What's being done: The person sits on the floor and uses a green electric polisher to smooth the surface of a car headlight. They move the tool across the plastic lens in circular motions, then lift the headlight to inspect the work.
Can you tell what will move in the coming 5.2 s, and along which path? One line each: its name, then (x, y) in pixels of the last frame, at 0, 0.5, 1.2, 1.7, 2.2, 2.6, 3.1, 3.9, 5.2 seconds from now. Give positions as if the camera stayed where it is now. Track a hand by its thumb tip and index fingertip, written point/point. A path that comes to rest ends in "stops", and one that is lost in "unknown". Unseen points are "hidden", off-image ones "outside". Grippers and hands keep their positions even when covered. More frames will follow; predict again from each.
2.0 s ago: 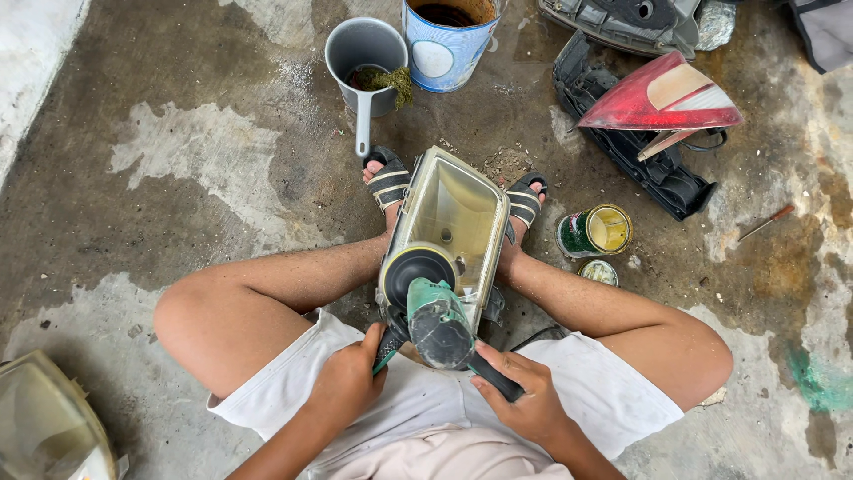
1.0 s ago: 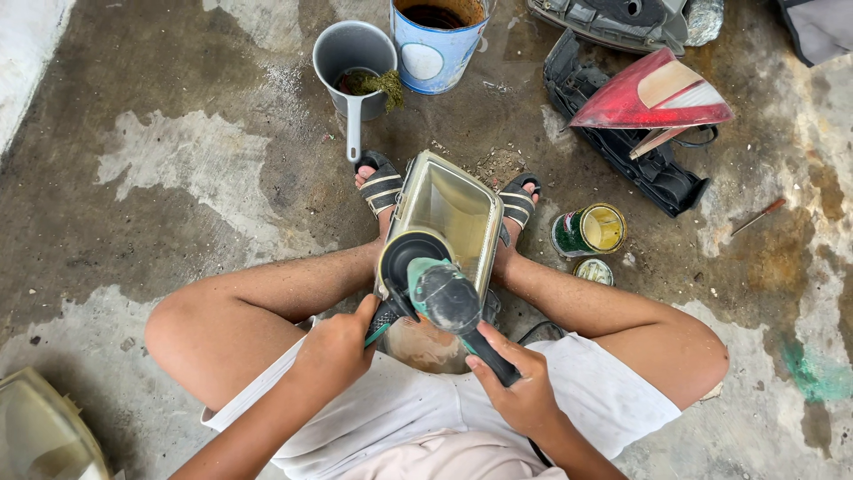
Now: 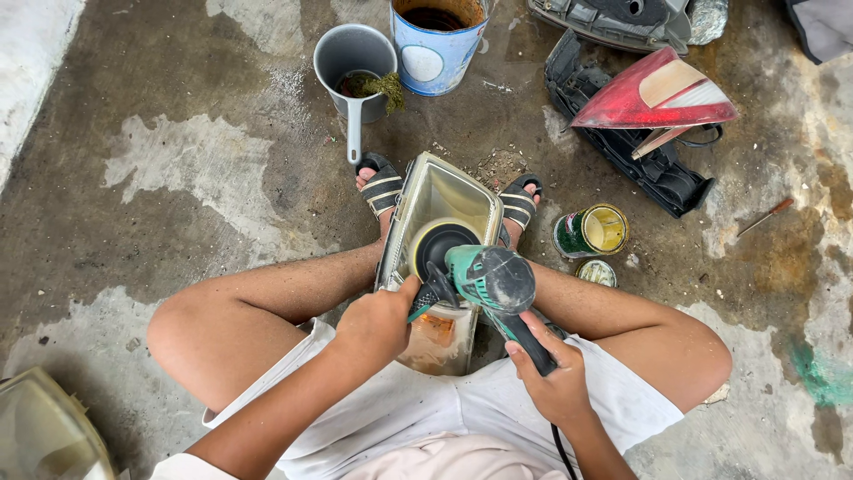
green electric polisher: (480, 273) (439, 256) (469, 233) (488, 221) (446, 201) (488, 201) (509, 195) (473, 152) (399, 267)
left hand: (396, 323)/(409, 293) (369, 311)/(367, 289) (387, 284)/(398, 258) (408, 274)/(412, 248) (378, 263)/(379, 230) (409, 255)/(412, 228) (420, 238)/(431, 217) (395, 211)/(398, 190) (353, 332)/(343, 306)
right hand: (512, 347)/(522, 314) (473, 328)/(478, 291) (503, 304)/(511, 267) (522, 292)/(529, 256) (487, 269)/(490, 234) (523, 271)/(529, 235) (539, 259)/(547, 223) (508, 213)/(513, 178) (448, 330)/(446, 291)

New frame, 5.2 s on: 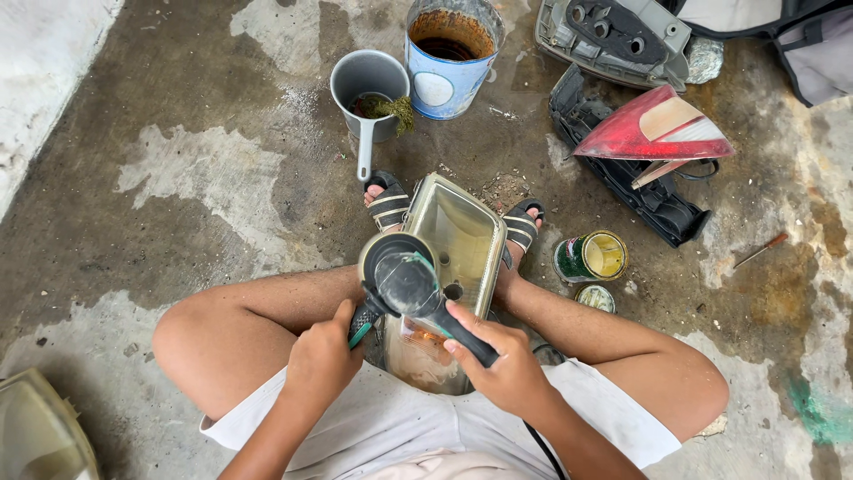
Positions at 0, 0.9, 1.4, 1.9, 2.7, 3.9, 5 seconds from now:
green electric polisher: (405, 281) (424, 343) (468, 360) (478, 358) (409, 313) (509, 313) (469, 278)
left hand: (356, 343)/(348, 318) (366, 398)/(361, 368) (403, 412)/(403, 383) (435, 396)/(415, 373) (372, 351)/(357, 327) (455, 354)/(449, 318) (423, 330)/(428, 301)
right hand: (451, 345)/(451, 307) (464, 409)/(467, 374) (509, 429)/(515, 398) (514, 428)/(520, 401) (450, 382)/(457, 336) (540, 388)/(552, 353) (522, 342)/(525, 310)

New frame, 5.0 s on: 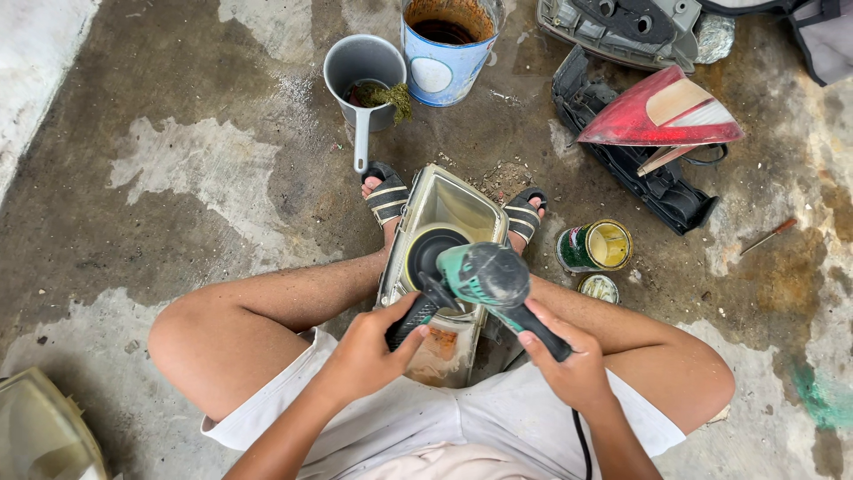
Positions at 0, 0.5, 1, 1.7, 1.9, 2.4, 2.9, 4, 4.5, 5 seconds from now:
green electric polisher: (471, 273) (516, 242) (534, 210) (500, 164) (477, 156) (447, 212) (430, 288) (492, 185) (512, 202) (491, 269)
left hand: (424, 329)/(428, 298) (476, 305)/(465, 271) (492, 269)/(480, 239) (461, 228)/(448, 197) (449, 227)/(434, 198) (418, 289)/(404, 255) (409, 361)/(396, 321) (471, 260)/(459, 238) (489, 272)/(474, 247) (467, 340)/(462, 307)
right hand: (525, 338)/(528, 304) (573, 297)/(576, 269) (588, 261)/(591, 235) (556, 210)/(555, 182) (540, 200)/(536, 172) (510, 247)/(504, 214) (493, 325)/(486, 287) (562, 210)/(552, 192) (581, 233)/(573, 213) (559, 300)/(552, 274)

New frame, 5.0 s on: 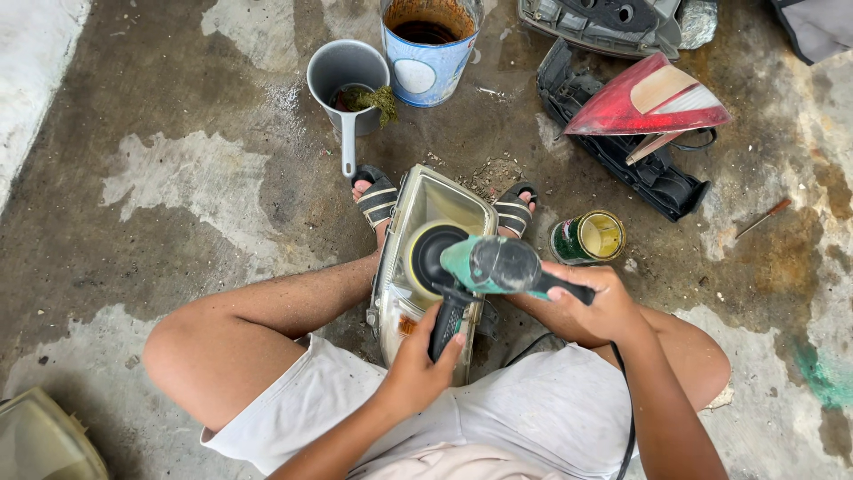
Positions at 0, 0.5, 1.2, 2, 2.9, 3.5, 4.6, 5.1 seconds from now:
green electric polisher: (481, 264) (500, 300) (517, 258) (530, 202) (455, 160) (426, 206) (425, 333) (485, 357)
left hand: (459, 335)/(454, 304) (483, 370)/(473, 344) (502, 327)/(492, 302) (507, 265)/(489, 247) (439, 231)/(432, 216) (411, 277)/(406, 257) (404, 380)/(395, 357) (445, 396)/(434, 364)
right hand: (550, 291)/(542, 265) (566, 322)/(554, 301) (588, 284)/(582, 268) (590, 228)/(584, 215) (521, 177)/(510, 161) (498, 222)/(487, 204) (484, 375)/(484, 332) (528, 411)/(526, 374)

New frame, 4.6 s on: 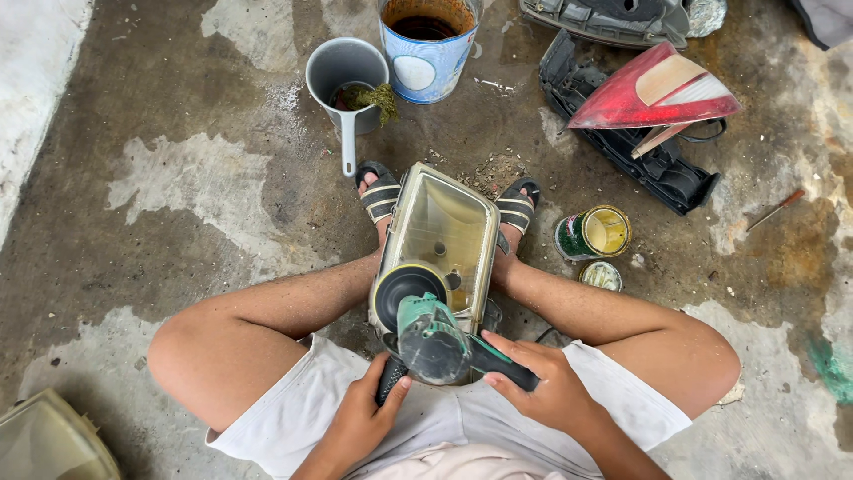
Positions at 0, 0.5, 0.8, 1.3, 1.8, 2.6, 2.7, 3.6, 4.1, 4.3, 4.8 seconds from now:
green electric polisher: (428, 335) (489, 358) (473, 355) (390, 320) (450, 330) (425, 312) (418, 311) (430, 305) (454, 302) (498, 300) (418, 252)
left hand: (407, 382)/(398, 359) (448, 398)/(438, 366) (430, 390)/(420, 361) (358, 361)/(345, 334) (403, 365)/(400, 337) (381, 345)/(377, 319) (377, 344)/(373, 318) (391, 340)/(385, 316) (411, 334)/(404, 306) (448, 330)/(438, 301) (378, 289)/(371, 266)
right hand: (487, 378)/(487, 334) (533, 413)/(531, 375) (512, 412)/(515, 368) (440, 399)/(441, 335) (490, 403)/(496, 356) (468, 384)/(471, 335) (471, 384)/(461, 337) (469, 386)/(474, 338) (487, 383)/(494, 342) (525, 385)/(538, 347) (457, 329)/(461, 286)

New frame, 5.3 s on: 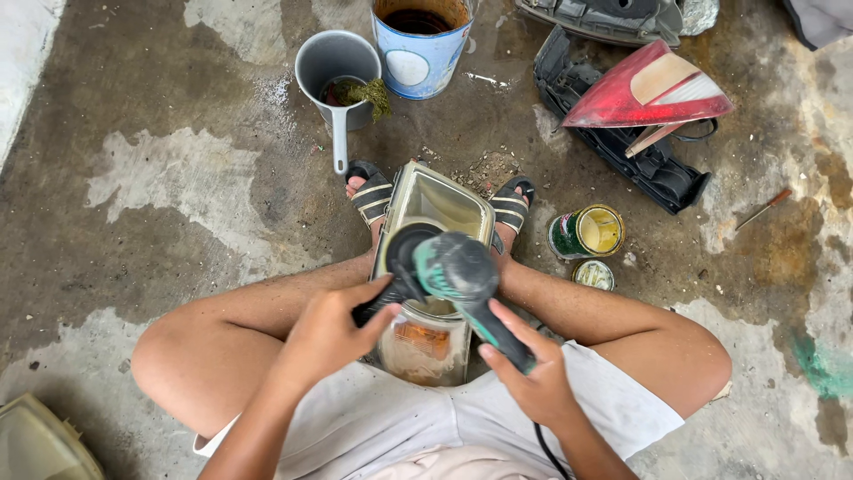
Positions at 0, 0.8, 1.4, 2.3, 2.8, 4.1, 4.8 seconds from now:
green electric polisher: (446, 265) (399, 319) (416, 258) (436, 178) (452, 160) (514, 193) (511, 259)
left hand: (397, 310)/(391, 279) (380, 374)/(385, 354) (397, 317)/(407, 312) (409, 246)/(412, 235) (422, 226)/(425, 217) (482, 253)/(479, 239) (480, 321)/(483, 299)
right hand: (484, 350)/(490, 306) (475, 361)/(460, 325) (495, 284)/(476, 258) (513, 195)/(496, 174) (524, 181)/(512, 161) (580, 224)/(572, 203) (575, 293)/(565, 270)

